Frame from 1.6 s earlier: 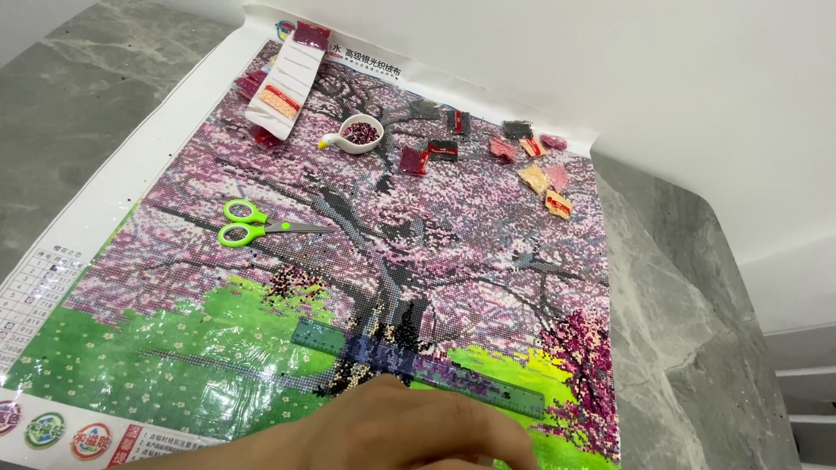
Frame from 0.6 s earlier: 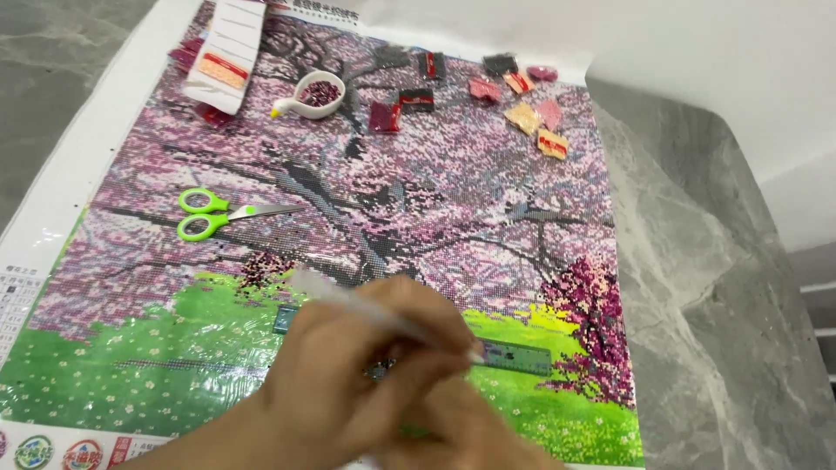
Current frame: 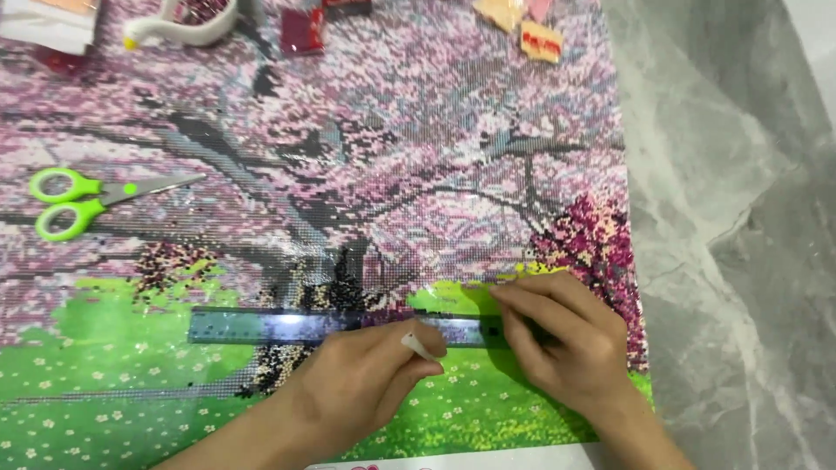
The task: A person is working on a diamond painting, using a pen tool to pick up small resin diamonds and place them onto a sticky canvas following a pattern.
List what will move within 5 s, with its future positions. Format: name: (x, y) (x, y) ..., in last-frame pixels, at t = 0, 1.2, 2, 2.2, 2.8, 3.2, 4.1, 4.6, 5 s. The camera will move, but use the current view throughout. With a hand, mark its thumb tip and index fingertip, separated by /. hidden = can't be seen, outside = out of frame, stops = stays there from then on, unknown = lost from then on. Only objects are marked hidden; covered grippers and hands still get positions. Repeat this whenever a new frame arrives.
translucent white diamond pen: (419, 347) (338, 260) (328, 265) (342, 276) (350, 280) (355, 279) (362, 294) (334, 283) (379, 342)
transparent blue ruler: (366, 328) (368, 329) (353, 362) (353, 364) (352, 365) (353, 366) (341, 359) stops
left hand: (436, 366)/(435, 353) (389, 303)/(384, 281) (377, 289)/(368, 278) (378, 295)/(368, 281) (379, 298)/(372, 279) (381, 298)/(375, 285) (382, 298)/(378, 293) (394, 316)/(388, 304) (427, 384)/(427, 370)
right hand: (509, 304)/(497, 291) (477, 330)/(439, 322) (448, 367)/(426, 349) (449, 361)/(424, 350) (452, 354)/(424, 350) (452, 357)/(423, 351) (467, 347)/(444, 320) (465, 372)/(460, 328) (454, 420)/(450, 338)

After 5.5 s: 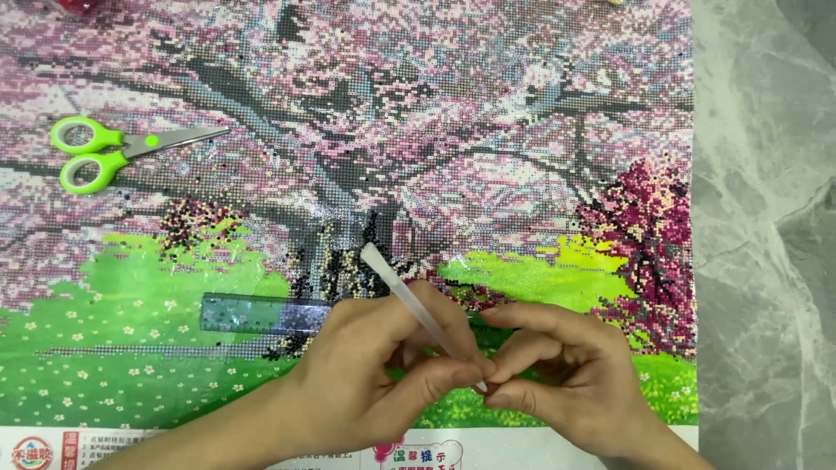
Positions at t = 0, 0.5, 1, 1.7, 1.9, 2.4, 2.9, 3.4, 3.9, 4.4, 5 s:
translucent white diamond pen: (425, 317) (428, 319) (426, 294) (424, 293) (423, 294) (3, 232) (127, 253) (139, 309) (151, 307) (104, 343) (354, 389)
transparent blue ruler: (366, 321) (366, 321) (366, 321) (366, 321) (366, 321) (366, 321) (366, 321) (378, 306) (391, 306) (407, 294) (407, 294)
left hand: (475, 368)/(473, 359) (475, 375)/(469, 360) (462, 340)/(453, 328) (462, 339)/(453, 325) (461, 343)/(454, 322) (143, 260)/(136, 245) (155, 291)/(147, 285) (143, 340)/(133, 342) (151, 343)/(143, 342) (165, 402)/(161, 387) (405, 435)/(390, 413)
right hand: (492, 400)/(489, 315) (497, 399)/(493, 315) (499, 393)/(493, 316) (504, 390)/(494, 321) (509, 379)/(501, 316) (445, 368)/(436, 342) (509, 335)/(500, 302) (516, 326)/(506, 290) (508, 326)/(497, 303) (455, 357)/(460, 342) outside

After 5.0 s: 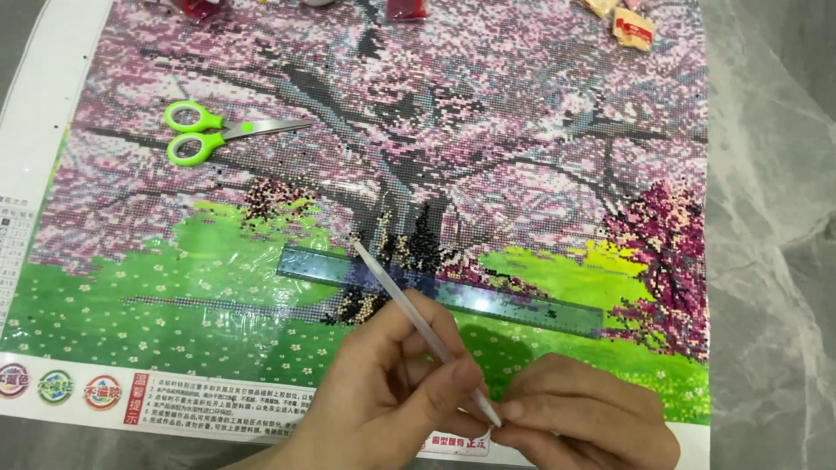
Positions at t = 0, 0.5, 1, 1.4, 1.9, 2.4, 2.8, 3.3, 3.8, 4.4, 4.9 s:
translucent white diamond pen: (427, 333) (433, 337) (427, 341) (411, 356) (409, 362) (414, 356) (426, 349) (440, 358) (439, 360) (371, 264) (373, 156)
left hand: (471, 370)/(455, 357) (466, 364)/(457, 359) (466, 371)/(451, 359) (465, 400)/(450, 374) (468, 404)/(452, 385) (467, 399)/(453, 379) (466, 394)/(455, 374) (471, 407)/(465, 385) (470, 405)/(461, 389) (413, 301)/(410, 283) (415, 190)/(405, 181)
right hand: (489, 433)/(504, 402) (500, 432)/(504, 411) (514, 428)/(507, 413) (514, 427)/(506, 415) (508, 429)/(502, 416) (493, 431)/(498, 407) (490, 441)/(495, 404) (490, 457)/(499, 410) (495, 460)/(502, 410) (523, 349)/(519, 332) (519, 294)/(513, 286)

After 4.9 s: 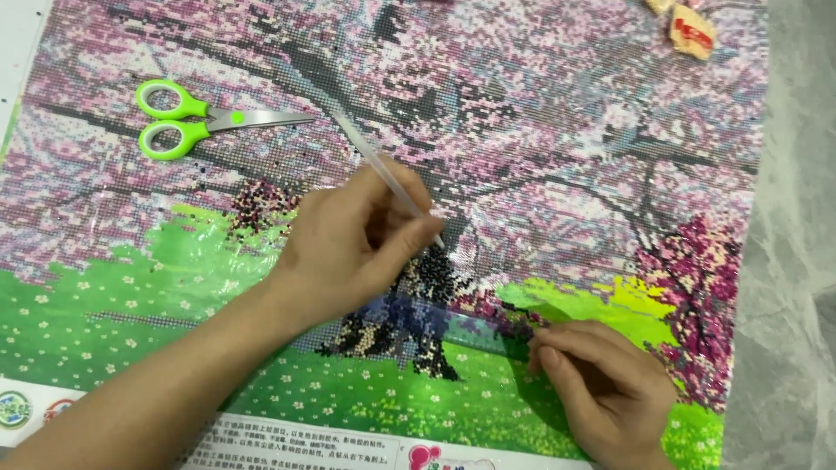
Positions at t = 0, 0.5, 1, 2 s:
translucent white diamond pen: (389, 179) (420, 206) (430, 217) (432, 228)
left hand: (437, 223)/(426, 212) (444, 243)/(438, 221) (446, 245)/(441, 229) (446, 249)/(441, 239)

